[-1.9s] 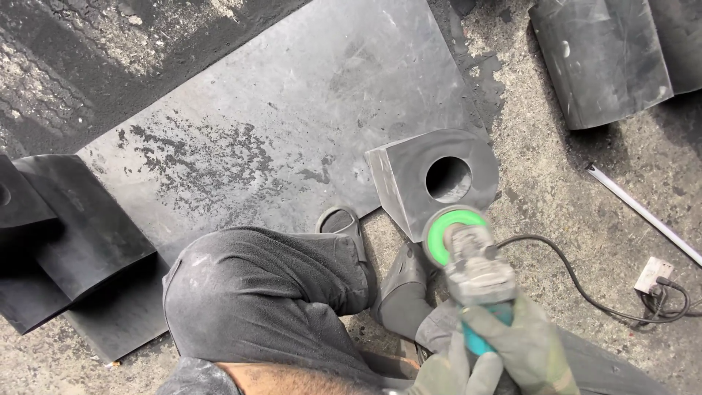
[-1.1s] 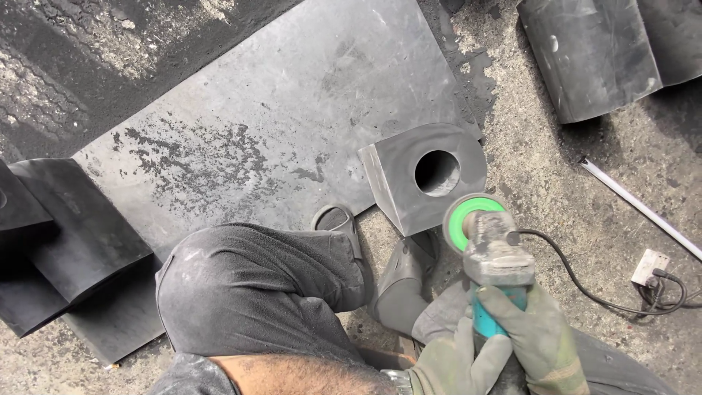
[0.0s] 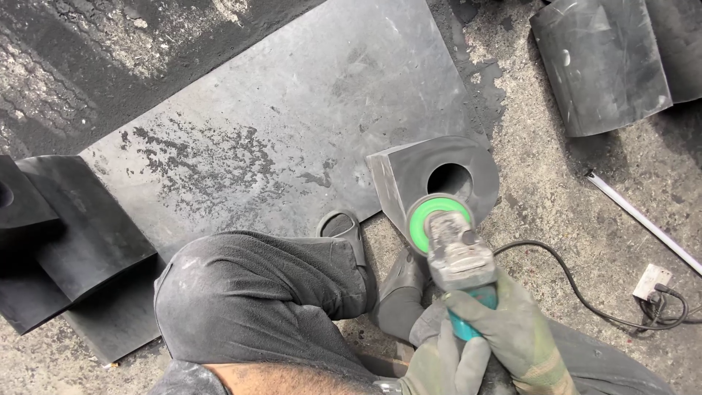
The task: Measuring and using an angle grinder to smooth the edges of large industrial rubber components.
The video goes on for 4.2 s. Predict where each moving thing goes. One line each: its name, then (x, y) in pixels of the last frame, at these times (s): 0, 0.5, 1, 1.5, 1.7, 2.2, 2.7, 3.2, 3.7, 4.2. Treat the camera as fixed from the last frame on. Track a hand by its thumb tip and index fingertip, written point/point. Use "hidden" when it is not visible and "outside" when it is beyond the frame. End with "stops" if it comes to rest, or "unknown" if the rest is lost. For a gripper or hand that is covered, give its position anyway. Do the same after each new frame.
teal angle grinder with green disc: (462, 270) (475, 266) (510, 269) (504, 271) (459, 297) (453, 299) (465, 290) (468, 283) (481, 271) (487, 266)
left hand: (471, 360)/(473, 338) (480, 359)/(481, 333) (485, 352)/(493, 338) (483, 364)/(498, 347) (465, 366)/(474, 362) (466, 369)/(465, 351) (458, 365)/(467, 347) (461, 368)/(465, 354) (470, 361)/(474, 337) (483, 347)/(480, 324)
right hand: (454, 292)/(459, 275) (460, 286)/(469, 272) (497, 291)/(491, 283) (490, 294)/(488, 290) (456, 315)/(462, 292) (450, 321)/(461, 290) (457, 314)/(461, 289) (459, 313)/(462, 290) (468, 296)/(470, 282) (473, 287)/(468, 275)

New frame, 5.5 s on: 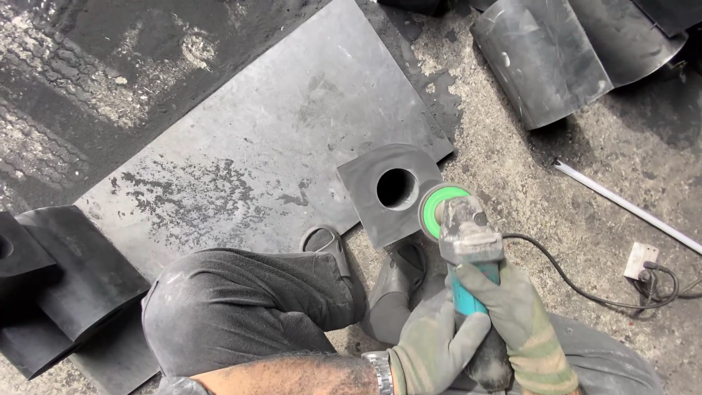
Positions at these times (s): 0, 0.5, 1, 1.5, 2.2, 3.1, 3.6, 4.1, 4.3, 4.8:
teal angle grinder with green disc: (472, 257) (468, 270) (472, 284) (439, 261) (448, 262) (457, 273) (428, 244) (436, 215) (443, 217) (420, 224)
left hand: (477, 325)/(473, 303) (475, 348)/(471, 335) (479, 378)/(491, 353) (445, 343)/(452, 323) (451, 337)/(446, 317) (467, 353)/(466, 332) (445, 313)/(441, 293) (452, 291)/(451, 270) (462, 292)/(464, 275) (445, 284)/(443, 274)
right hand: (461, 271)/(460, 263) (458, 287)/(462, 277) (463, 299)/(463, 295) (428, 275)/(430, 273) (440, 275)/(441, 270) (443, 290)/(449, 281) (412, 257)/(426, 249) (419, 226)/(427, 220) (427, 224)/(433, 226) (406, 229)/(414, 221)

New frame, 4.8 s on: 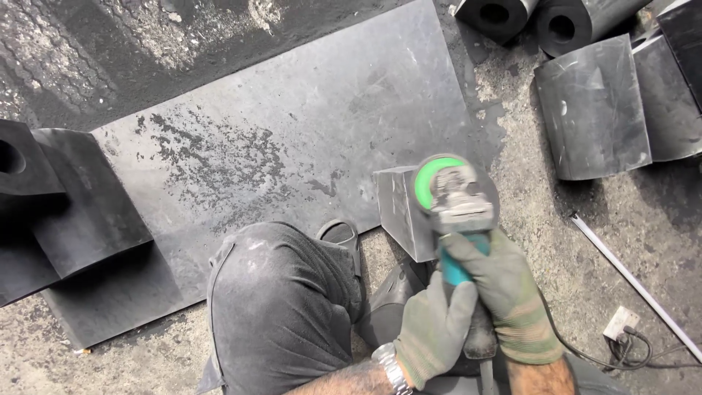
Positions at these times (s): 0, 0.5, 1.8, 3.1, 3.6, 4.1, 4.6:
teal angle grinder with green disc: (463, 232) (453, 224) (494, 234) (466, 245) (483, 273) (476, 297) (499, 291)
left hand: (479, 298)/(469, 286) (466, 282)/(455, 280) (488, 308)/(501, 288) (478, 312)/(468, 301) (491, 345)/(487, 320) (483, 376)/(480, 348) (499, 378)/(494, 354)
right hand: (453, 234)/(454, 227) (444, 229)/(450, 224) (487, 233)/(477, 235) (456, 255)/(454, 244) (470, 280)/(476, 280) (466, 312)/(481, 301) (488, 308)/(490, 297)

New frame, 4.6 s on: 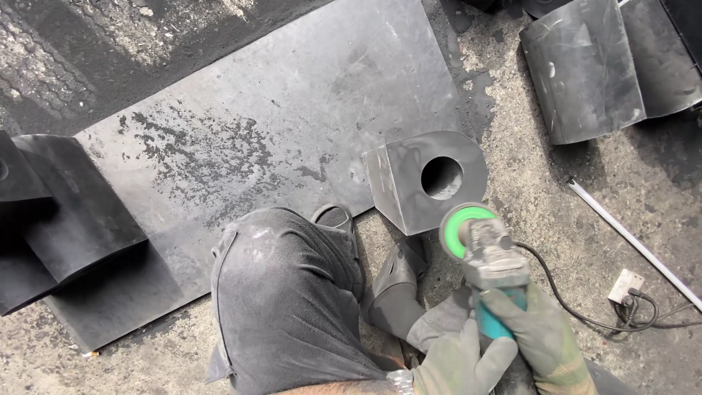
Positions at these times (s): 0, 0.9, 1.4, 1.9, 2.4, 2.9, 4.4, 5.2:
teal angle grinder with green disc: (497, 274) (488, 276) (496, 265) (504, 270) (539, 248) (670, 324) (581, 343) (540, 307)
left hand: (501, 361)/(496, 338) (494, 360)/(507, 340) (489, 345)/(494, 324) (491, 349)/(503, 329) (506, 308)/(506, 287) (545, 283)/(521, 243) (480, 224)/(462, 177) (455, 248)/(457, 201)
right hand: (484, 291)/(489, 280) (478, 297)/(480, 281) (479, 279)/(479, 270) (489, 283)/(489, 274) (536, 246)/(517, 249) outside/(658, 298) (547, 343)/(577, 339) (497, 306)/(534, 304)

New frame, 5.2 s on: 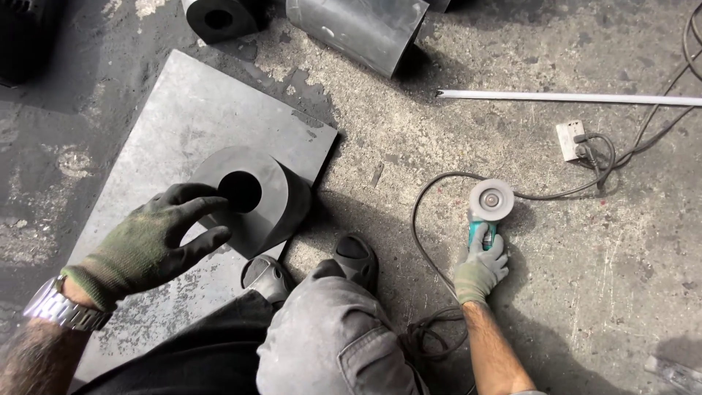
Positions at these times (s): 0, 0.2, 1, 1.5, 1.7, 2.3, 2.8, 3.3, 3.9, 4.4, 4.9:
teal angle grinder with green disc: (485, 224) (482, 222) (453, 221) stops
D-shaped black rubber block with bore: (252, 201) (252, 201) (245, 219) (250, 216) (230, 252) outside outside outside outside outside outside
left hand: (229, 240)/(227, 204) (231, 234)/(226, 199) (266, 259)/(232, 233) (184, 261)/(187, 293) (149, 333)/(169, 339) outside outside outside outside outside (152, 185)/(145, 173)
right hand: (461, 250)/(486, 225) (459, 245)/(484, 221) (388, 165)/(396, 151) (280, 157)/(303, 163) (261, 177)/(274, 182) outside (75, 386)/(92, 365) (117, 326)/(134, 318) (190, 297)/(204, 299) (227, 246)/(237, 247) (278, 168)/(291, 147)

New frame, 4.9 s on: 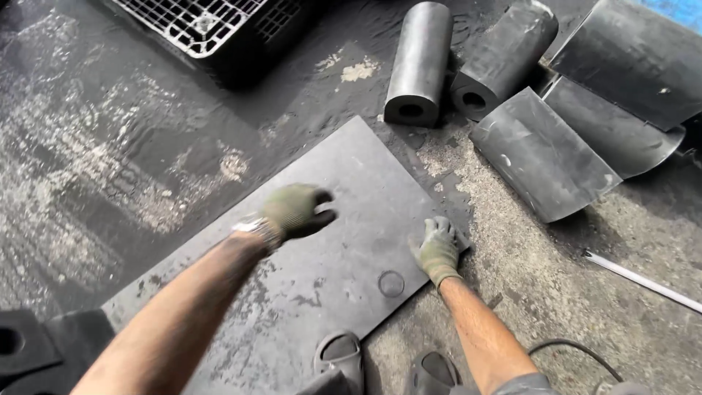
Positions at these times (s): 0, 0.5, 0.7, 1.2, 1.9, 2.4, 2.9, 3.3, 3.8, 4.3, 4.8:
teal angle grinder with green disc: (665, 394) (665, 394) (665, 394) (665, 394) (665, 394) (665, 394) (665, 394) (665, 394) (665, 394) (665, 394) outside
D-shaped black rubber block with bore: (419, 64) (424, 60) (424, 64) (398, 142) (397, 267) (407, 216) (411, 186) (413, 253) (414, 261) (410, 257) (431, 265)
left hand: (333, 216)/(327, 202) (429, 101)/(418, 116) (416, 88)/(420, 116) (376, 178)/(378, 175) (400, 257)/(406, 272) (424, 253)/(417, 208) (421, 206)/(416, 188) (423, 270)/(401, 253) (428, 288)/(410, 255) (417, 278)/(400, 244) (411, 293)/(401, 242)
right hand: (411, 238)/(430, 226) (414, 222)/(431, 213) (417, 221)/(433, 212) (420, 231)/(436, 217) (441, 283)/(439, 269) (425, 225)/(434, 216) (475, 241)/(482, 223) (530, 371)/(529, 339) (522, 382)/(528, 344) unknown

